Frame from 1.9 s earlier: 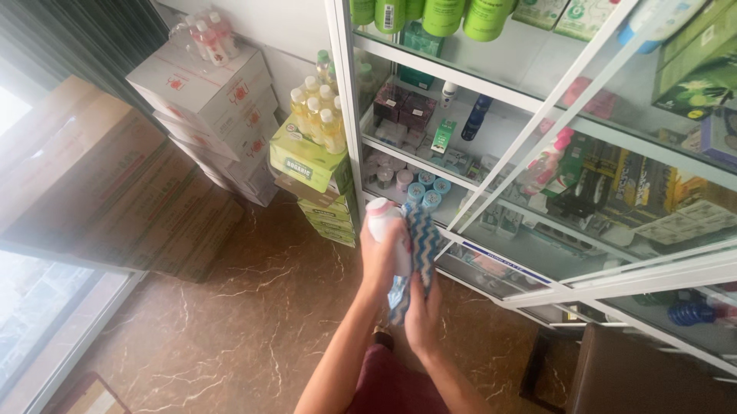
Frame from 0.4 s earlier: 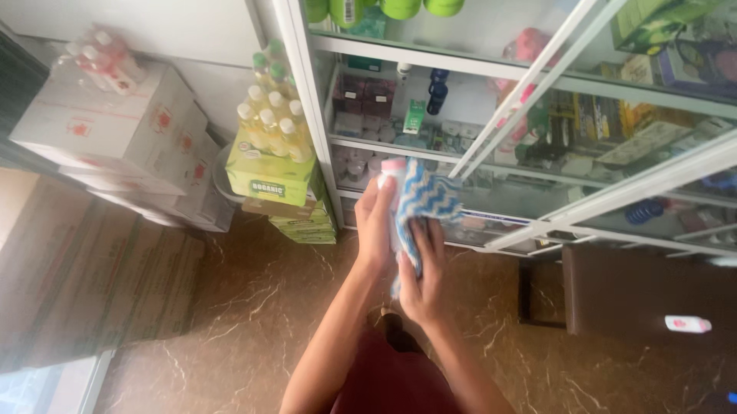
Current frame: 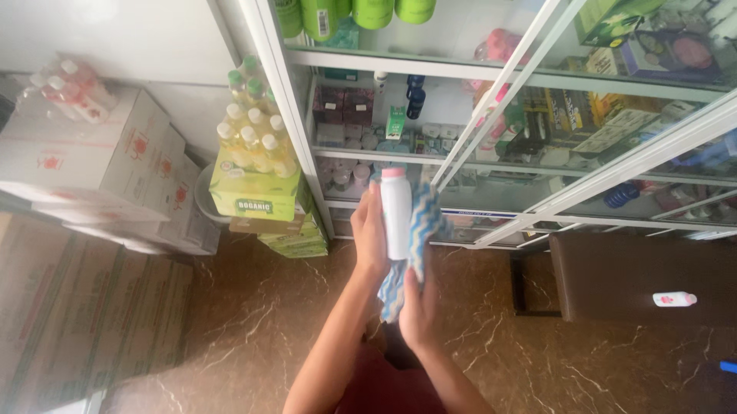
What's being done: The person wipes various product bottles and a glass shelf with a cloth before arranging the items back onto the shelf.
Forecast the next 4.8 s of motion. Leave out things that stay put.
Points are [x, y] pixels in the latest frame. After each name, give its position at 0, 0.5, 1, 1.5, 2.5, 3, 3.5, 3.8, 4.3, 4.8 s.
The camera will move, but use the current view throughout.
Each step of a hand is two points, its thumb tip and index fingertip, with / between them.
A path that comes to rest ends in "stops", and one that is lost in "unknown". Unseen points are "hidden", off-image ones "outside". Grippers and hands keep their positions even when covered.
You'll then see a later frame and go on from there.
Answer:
white powder bottle with pink cap: [396, 215] [417, 213] [445, 178] [499, 21] outside outside stops
blue and white zigzag cloth: [419, 236] [440, 227] [465, 193] [429, 180] [466, 91] [472, 81] [477, 76] [473, 80] [473, 116] [547, 222]
left hand: [375, 185]/[394, 188] [408, 196]/[420, 185] [421, 171]/[436, 159] [493, 61]/[466, 27] [488, 25]/[485, 17] [505, 26]/outside [519, 24]/[522, 1] [515, 21]/[517, 1] [458, 116]/[449, 90] [541, 201]/[547, 200]
right hand: [412, 267]/[419, 237] [434, 256]/[434, 229] [443, 226]/[455, 201] [470, 176]/[461, 163] [487, 62]/[492, 47] [495, 63]/[502, 53] [502, 59]/[508, 48] [499, 62]/[503, 52] [507, 109]/[503, 98] [585, 219]/[575, 207]

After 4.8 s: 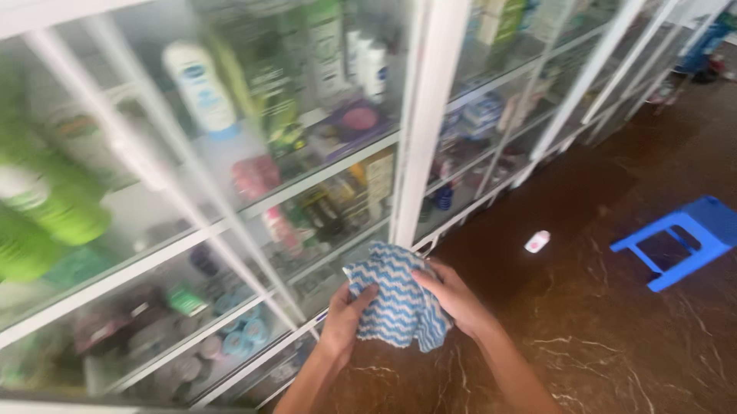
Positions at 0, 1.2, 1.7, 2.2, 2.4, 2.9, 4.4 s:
white powder bottle with pink cap: [538, 241] [538, 241] [538, 241] [522, 238] [543, 239] [543, 241] [419, 320]
blue and white zigzag cloth: [395, 296] [570, 256] [560, 252] [560, 252] [564, 223] [533, 200] [412, 310]
left hand: [375, 286]/[380, 279] [533, 247]/[528, 245] [534, 241]/[519, 226] [527, 243]/[514, 233] [546, 235]/[534, 232] [526, 217]/[531, 223] [392, 319]/[405, 303]
right hand: [413, 272]/[402, 266] [583, 254]/[576, 257] [567, 247]/[563, 250] [564, 253]/[561, 257] [566, 239]/[561, 236] [547, 228]/[535, 215] [454, 346]/[437, 348]

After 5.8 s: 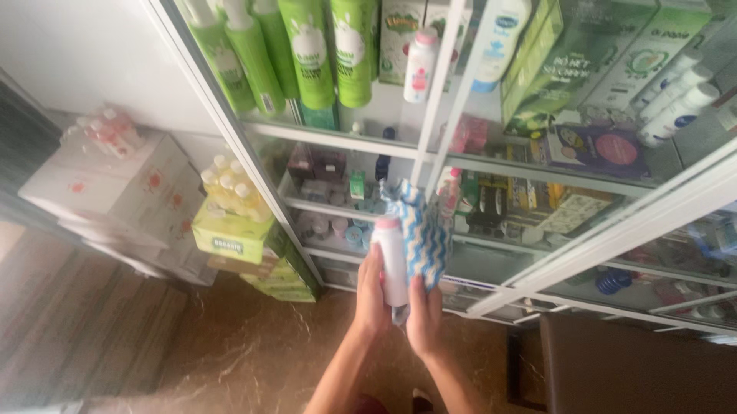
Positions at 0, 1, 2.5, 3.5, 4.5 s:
white powder bottle with pink cap: [391, 261] [322, 235] [336, 240] [337, 256] [334, 277]
blue and white zigzag cloth: [419, 236] [353, 191] [369, 256] [385, 241] [348, 233]
left hand: [372, 247]/[395, 240] [306, 213]/[335, 209] [317, 231]/[343, 227] [320, 235]/[352, 243] [329, 244]/[348, 262]
right hand: [418, 277]/[408, 260] [342, 237]/[345, 216] [354, 282]/[351, 279] [373, 268]/[370, 263] [364, 247]/[358, 231]

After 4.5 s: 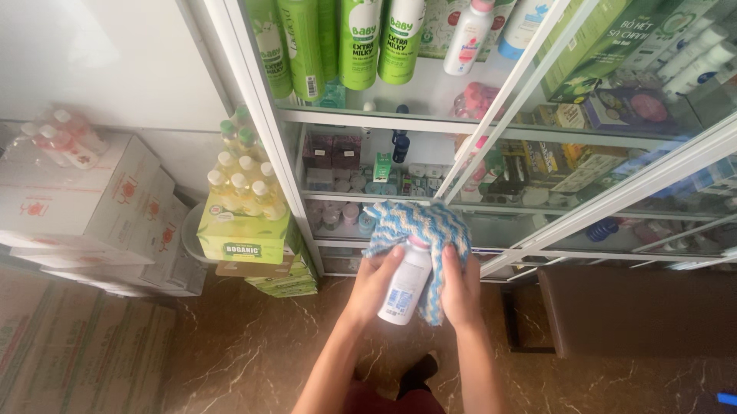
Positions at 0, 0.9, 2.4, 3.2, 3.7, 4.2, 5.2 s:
white powder bottle with pink cap: [405, 282] [387, 244] [421, 109] [459, 62] [451, 44] [451, 56] [451, 56]
blue and white zigzag cloth: [424, 236] [419, 279] [419, 229] [433, 155] [437, 157] [427, 155] [534, 312]
left hand: [397, 249]/[415, 264] [364, 224]/[396, 223] [442, 119]/[417, 90] [450, 108]/[436, 82] [437, 96]/[445, 77] [441, 102]/[438, 90] [470, 267]/[472, 243]
right hand: [450, 249]/[430, 232] [422, 300]/[413, 281] [450, 216]/[444, 202] [444, 125]/[451, 108] [441, 108]/[445, 83] [437, 141]/[441, 121] [571, 305]/[555, 299]

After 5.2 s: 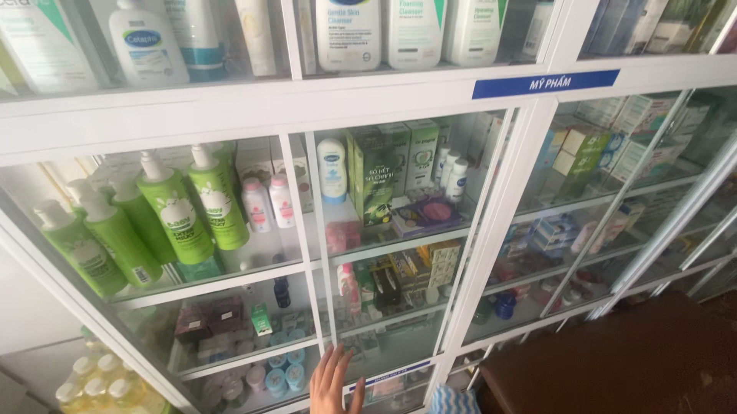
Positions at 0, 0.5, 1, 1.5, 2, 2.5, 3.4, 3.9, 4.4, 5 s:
blue and white zigzag cloth: [454, 401] [485, 274] [441, 197] [412, 214] [381, 220] [341, 230] [265, 251] [329, 226] [348, 186] [350, 189]
white-framed sliding glass cabinet door: [389, 253] [389, 253] [398, 250] [366, 259] [339, 267] [303, 280] [225, 296] [214, 291] [235, 276] [235, 276]
left hand: [360, 379]/[348, 352] [434, 256]/[427, 224] [406, 225]/[405, 193] [370, 236]/[369, 206] [338, 242]/[337, 214] [295, 257]/[294, 227] [215, 272]/[212, 236] [255, 260]/[235, 226] [328, 221]/[313, 189] [326, 224]/[315, 195]
right hand: [474, 374]/[464, 378] [522, 266]/[502, 261] [434, 222]/[437, 197] [387, 240]/[400, 207] [353, 251]/[365, 215] [317, 264]/[325, 226] [252, 290]/[246, 246] [317, 248]/[324, 215] [331, 215]/[337, 182] [338, 213]/[340, 187]

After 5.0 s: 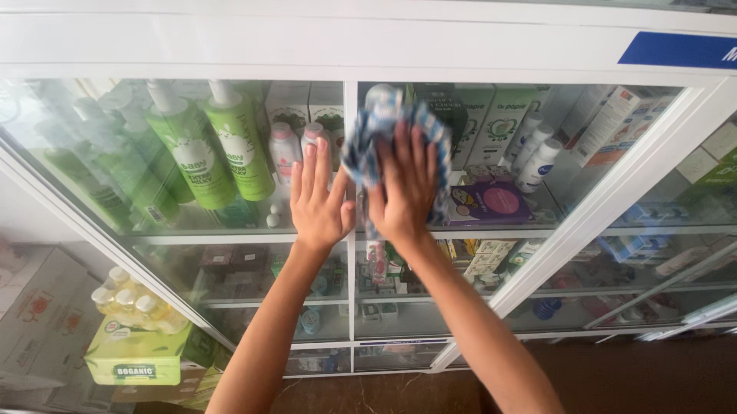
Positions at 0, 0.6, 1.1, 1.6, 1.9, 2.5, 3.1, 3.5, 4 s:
blue and white zigzag cloth: [397, 152] [392, 144] [387, 171] [383, 251] [417, 134] [414, 132] [397, 226] [394, 204] [398, 161]
left hand: [351, 197]/[347, 153] [348, 195]/[342, 155] [348, 197]/[341, 155] [347, 193]/[339, 153] [344, 190]/[337, 152] [338, 191]/[332, 155] [363, 191]/[360, 159] [361, 199]/[354, 162] [354, 189]/[355, 164]
right hand: [375, 180]/[385, 147] [380, 169]/[380, 143] [372, 193]/[370, 160] [366, 262]/[363, 236] [393, 164]/[410, 129] [401, 154]/[409, 125] [378, 238]/[384, 208] [376, 228]/[386, 197] [386, 189]/[393, 156]

